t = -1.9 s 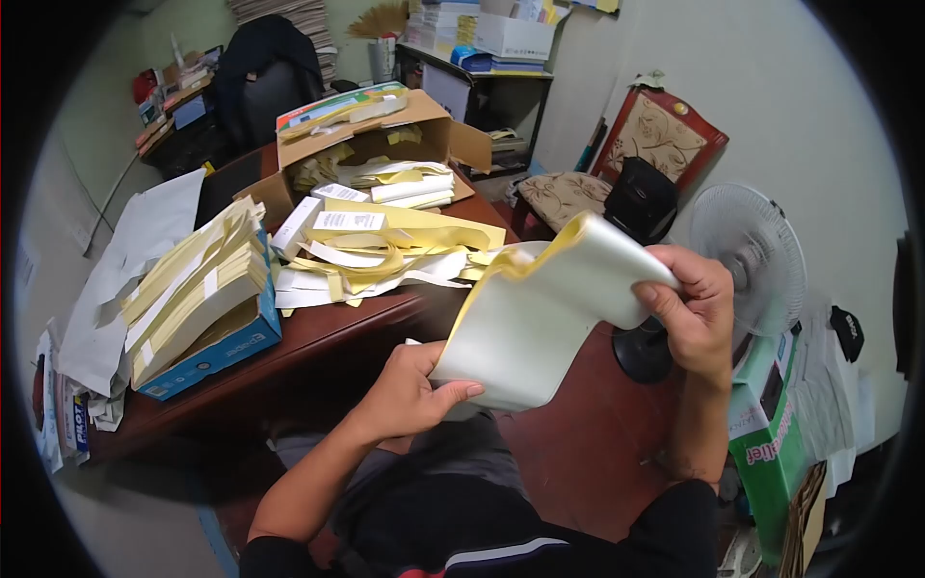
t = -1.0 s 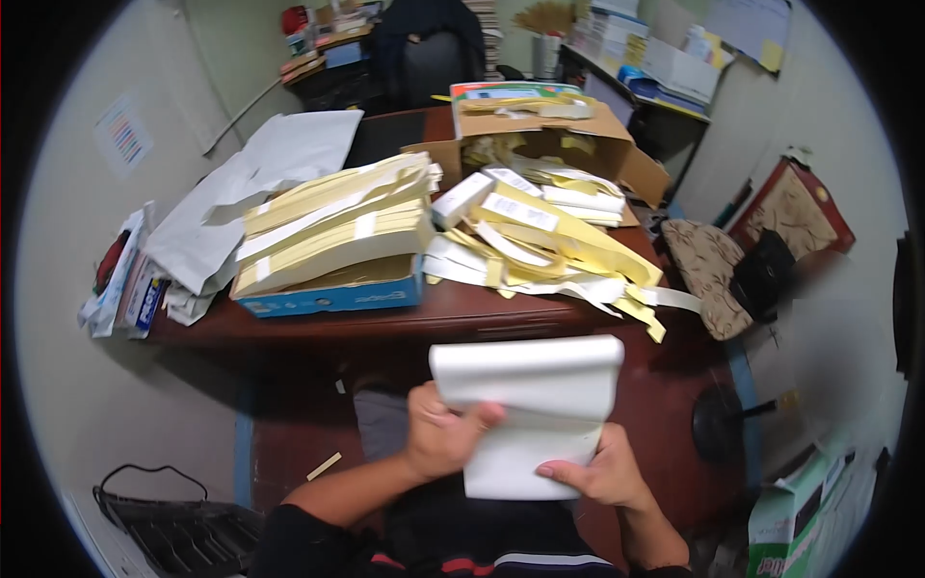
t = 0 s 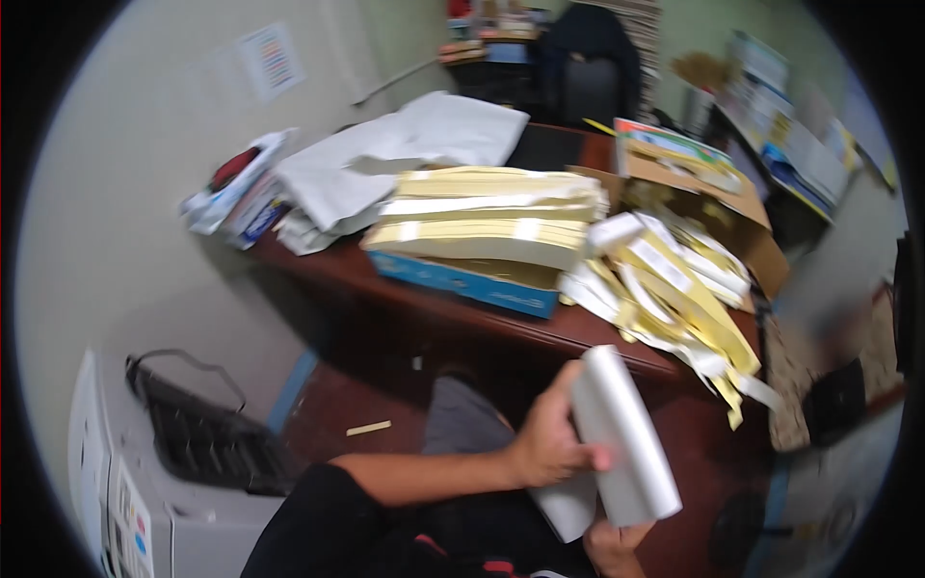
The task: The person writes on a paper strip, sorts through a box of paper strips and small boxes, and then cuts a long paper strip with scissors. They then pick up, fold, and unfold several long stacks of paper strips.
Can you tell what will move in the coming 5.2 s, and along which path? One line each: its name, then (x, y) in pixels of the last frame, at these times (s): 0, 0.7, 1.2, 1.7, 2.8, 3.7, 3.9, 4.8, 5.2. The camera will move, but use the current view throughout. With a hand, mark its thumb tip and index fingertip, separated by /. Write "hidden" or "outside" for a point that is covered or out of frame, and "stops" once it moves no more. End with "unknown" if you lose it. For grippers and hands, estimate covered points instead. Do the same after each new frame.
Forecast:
folded stack of white and yellow paper strips: (619, 441) (484, 382) (477, 321) (655, 346) (585, 321) (63, 344) (88, 409) (283, 359) (268, 379)
left hand: (608, 466)/(602, 378) (479, 287)/(540, 349) (480, 202)/(504, 232) (673, 197)/(701, 252) (542, 193)/(557, 219) (65, 376)/(68, 364) unknown
right hand: (602, 496)/(616, 445) (521, 425)/(538, 387) (555, 430)/(547, 411) (600, 473)/(682, 347) (771, 384)/(762, 370) unknown

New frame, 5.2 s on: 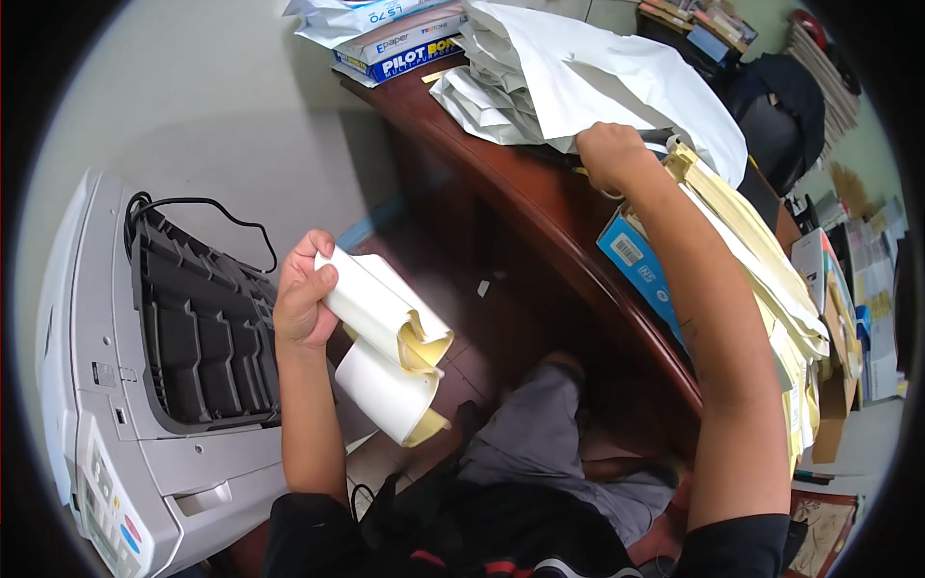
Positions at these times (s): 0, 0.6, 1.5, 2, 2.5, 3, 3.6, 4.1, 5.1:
folded stack of white and yellow paper strips: (387, 340) (438, 316) (671, 479) (655, 482) (654, 485) (658, 490) (625, 470) (637, 477) (814, 453)
yellow and grey scissors: (614, 181) (630, 143) (689, 535) (667, 535) (647, 546) (630, 550) (657, 518) (654, 527) (781, 431)
left hand: (327, 272)/(322, 253) (376, 297)/(357, 246) (652, 488)/(679, 428) (648, 487)/(670, 440) (642, 492)/(669, 457) (649, 502)/(673, 465) (613, 481)/(639, 448) (610, 489)/(636, 456) unknown
right hand: (601, 171)/(596, 164) (662, 157)/(656, 126) (699, 577)/(682, 540) (676, 573)/(658, 536) outside/(644, 541) outside/(633, 548) (646, 560)/(644, 515) (649, 549)/(672, 520) (782, 451)/(798, 418)

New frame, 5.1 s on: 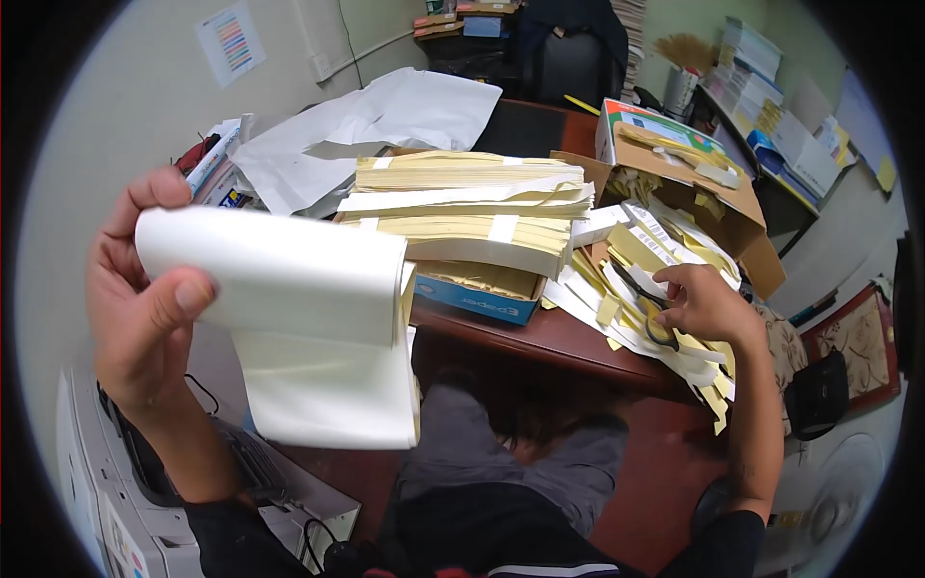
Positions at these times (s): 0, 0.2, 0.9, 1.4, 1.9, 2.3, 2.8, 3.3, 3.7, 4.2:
folded stack of white and yellow paper strips: (311, 311) (318, 297) (472, 284) (389, 394) (360, 464) (451, 471) (549, 477) (538, 484) (549, 495) (560, 449)
left hand: (201, 288)/(192, 184) (201, 260)/(207, 143) (453, 443)/(407, 341) (183, 314)/(269, 312) (185, 441)/(269, 410) (334, 472)/(401, 372) (489, 488)/(491, 461) (494, 498)/(512, 461) (482, 483)/(501, 471) (525, 476)/(541, 398)
right hand: (662, 321)/(662, 276) (626, 323)/(639, 236) (512, 296)/(511, 259) (582, 368)/(682, 218) (461, 466)/(455, 338) (518, 480)/(520, 451) (612, 490)/(650, 405) (578, 500)/(587, 475) (607, 513)/(583, 471) (583, 491)/(591, 465)

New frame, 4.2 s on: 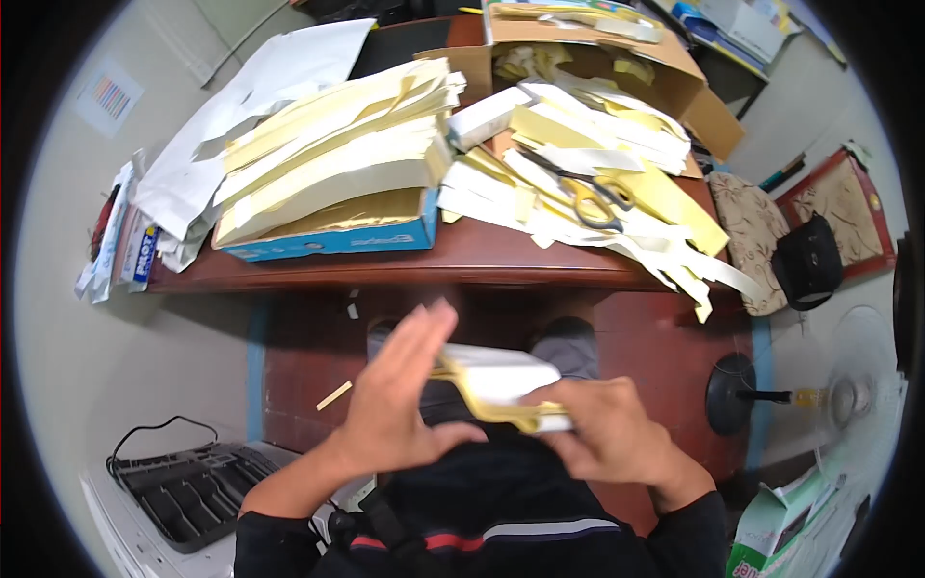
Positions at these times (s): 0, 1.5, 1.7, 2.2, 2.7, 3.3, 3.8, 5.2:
folded stack of white and yellow paper strips: (494, 387) (511, 443) (531, 384) (502, 376) (264, 294) (202, 206) (194, 209) hidden
left hand: (472, 423)/(457, 331) (525, 443)/(550, 421) (436, 426)/(492, 370) (434, 417)/(424, 395) (183, 311)/(184, 293) (191, 229)/(172, 251) (185, 255)/(167, 258) (479, 304)/(479, 280)
right hand: (537, 432)/(536, 401) (498, 366)/(513, 385) (620, 278)/(615, 318) (601, 238)/(563, 309) (402, 103)/(339, 138) (447, 148)/(458, 106) (682, 107)/(682, 103) (557, 23)/(556, 21)

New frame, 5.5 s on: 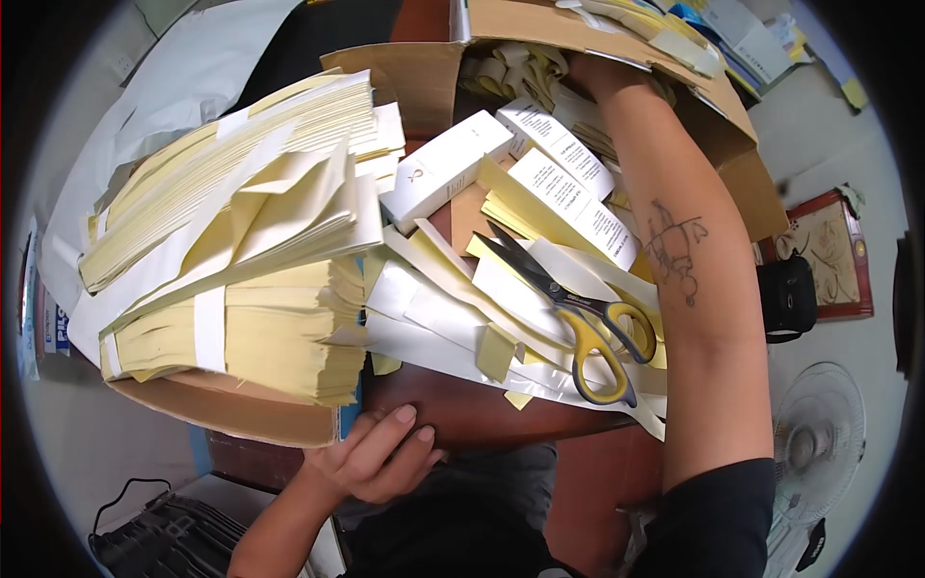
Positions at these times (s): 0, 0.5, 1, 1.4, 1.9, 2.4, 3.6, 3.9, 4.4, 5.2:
long wavy stack of white and yellow paper strips: hidden hidden hidden hidden hidden hidden (696, 134) (771, 191) (789, 282) (719, 523)
pile of loose paper strip scraps: (513, 311) (513, 311) (513, 311) (539, 337) (520, 269) (508, 248) (584, 266) (604, 277) (591, 345) (591, 345)
left hand: (431, 447)/(425, 437) (420, 437)/(412, 418) (593, 454)/(647, 428) (587, 384)/(653, 330) (590, 312)/(647, 246) (597, 320)/(635, 236) (628, 324)/(633, 218) (647, 325)/(629, 212) (688, 321)/(655, 210) (785, 552)/(796, 540)
right hand: (570, 2)/(565, 1) (638, 54)/(626, 54) (641, 76)/(633, 66) (603, 63)/(604, 53) (591, 23)/(584, 18) outside (759, 200)/(744, 172) (803, 293)/(806, 261) (811, 368)/(829, 341) (695, 497)/(692, 464)

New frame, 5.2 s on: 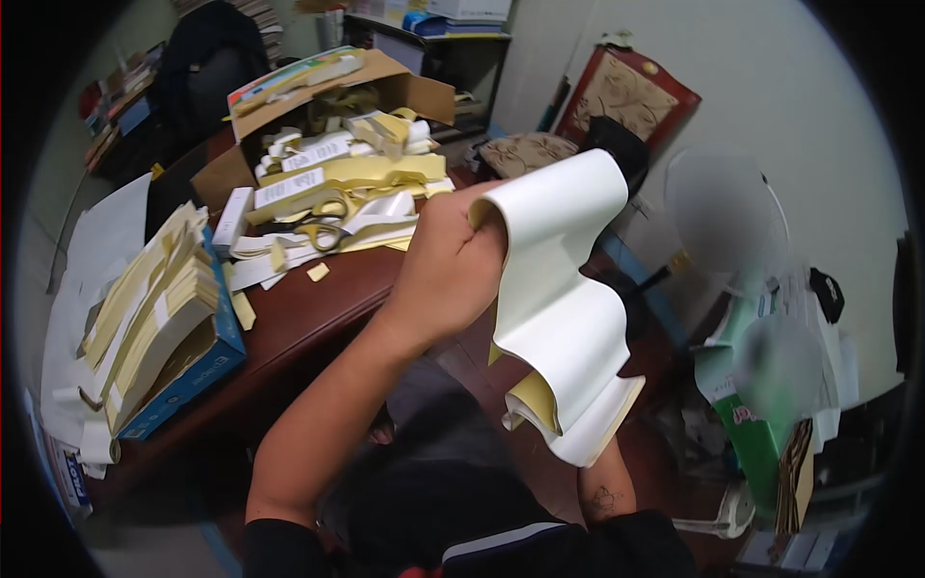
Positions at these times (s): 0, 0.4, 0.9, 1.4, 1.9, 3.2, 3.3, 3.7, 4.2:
long wavy stack of white and yellow paper strips: (564, 296) (563, 350) (547, 303) (523, 336) (607, 273) (594, 297) (591, 295) (590, 282) (589, 275)
left hand: (513, 210)/(548, 203) (574, 241)/(580, 226) (500, 149)/(528, 127) (524, 229)/(534, 213) (541, 455)/(557, 425) (93, 439)/(62, 418) (97, 451)/(64, 423) (107, 398)/(75, 404) (90, 379)/(71, 389)
right hand: (573, 316)/(553, 298) (529, 355)/(517, 337) (556, 400)/(543, 370) (568, 380)/(557, 370) (641, 274)/(639, 248) (670, 212)/(666, 208) (665, 210)/(662, 209) (667, 211)/(666, 209) (655, 219)/(659, 208)

